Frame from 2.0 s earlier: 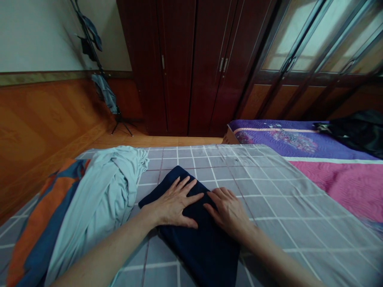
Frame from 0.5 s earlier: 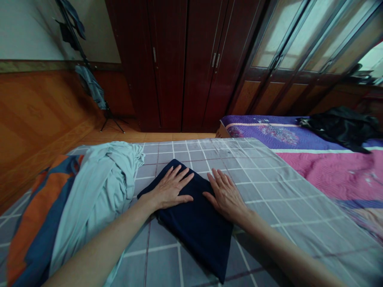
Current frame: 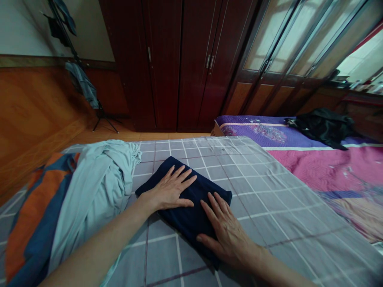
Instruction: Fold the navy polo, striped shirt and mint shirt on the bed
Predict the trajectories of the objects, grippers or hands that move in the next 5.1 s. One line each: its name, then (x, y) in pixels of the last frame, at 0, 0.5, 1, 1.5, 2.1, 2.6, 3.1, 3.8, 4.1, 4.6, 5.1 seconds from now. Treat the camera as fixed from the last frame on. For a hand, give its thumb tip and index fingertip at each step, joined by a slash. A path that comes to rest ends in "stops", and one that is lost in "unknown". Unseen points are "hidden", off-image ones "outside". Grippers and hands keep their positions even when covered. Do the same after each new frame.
navy polo shirt: (187, 212) (193, 211) (193, 211) (193, 212) (192, 208) (191, 207) (189, 200) (187, 204) (188, 208) (187, 208) hidden
right hand: (201, 239)/(201, 204) (236, 197)/(224, 189) (232, 196)/(227, 194) (233, 195)/(229, 183) (234, 198)/(227, 196) (236, 195)/(232, 196) (222, 199)/(217, 183) (222, 196)/(221, 182) (222, 195)/(221, 186) (224, 200)/(224, 199) unknown

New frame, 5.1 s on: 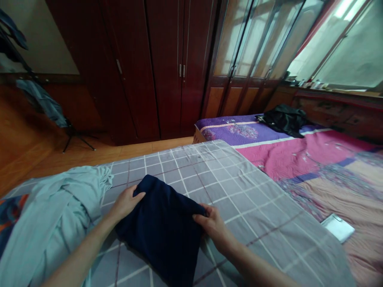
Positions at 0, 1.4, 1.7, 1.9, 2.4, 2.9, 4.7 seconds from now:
navy polo shirt: hidden (244, 180) (242, 180) (241, 181) (242, 184) (241, 182) (214, 159)

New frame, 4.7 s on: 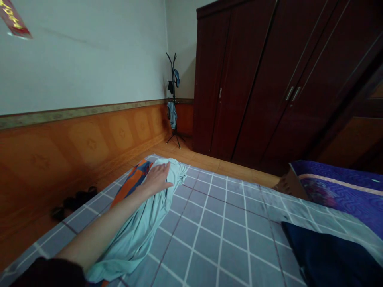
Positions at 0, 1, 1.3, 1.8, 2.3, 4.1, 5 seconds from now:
mint T-shirt: (144, 219) (190, 252) (200, 250) (204, 257) (201, 250) (272, 67) (227, 195)
left hand: (174, 183)/(173, 166) (209, 231)/(217, 224) (182, 217)/(183, 223) (191, 197)/(191, 192) (180, 178)/(178, 178) outside/(154, 7) unknown

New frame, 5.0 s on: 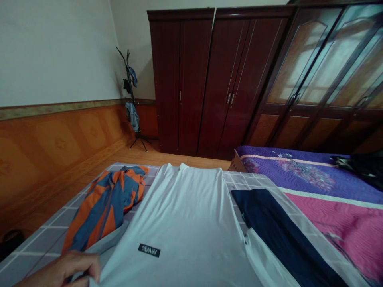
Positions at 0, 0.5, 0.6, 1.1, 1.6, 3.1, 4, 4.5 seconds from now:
mint T-shirt: (193, 179) (185, 225) (185, 225) (188, 206) (189, 205) (185, 212) stops

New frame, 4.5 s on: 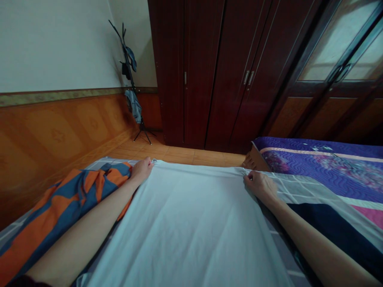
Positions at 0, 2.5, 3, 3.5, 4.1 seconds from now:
mint T-shirt: (191, 230) outside outside outside outside
left hand: (152, 164)/(150, 166) outside unknown
right hand: (246, 177)/(249, 181) outside unknown

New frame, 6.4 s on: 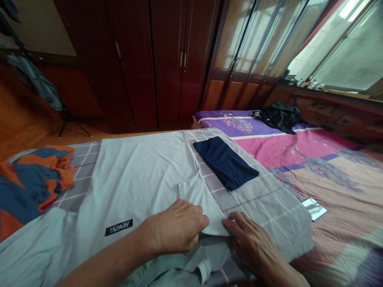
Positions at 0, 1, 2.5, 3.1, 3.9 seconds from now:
mint T-shirt: (144, 195) (141, 206) (156, 187) (157, 186) (160, 184)
left hand: (194, 228)/(194, 233) (184, 204)/(187, 177) outside (22, 255)/(19, 246) outside
right hand: (240, 237)/(223, 225) (205, 216)/(199, 193) (159, 247)/(142, 229) (162, 244)/(143, 231) (84, 245)/(75, 219)

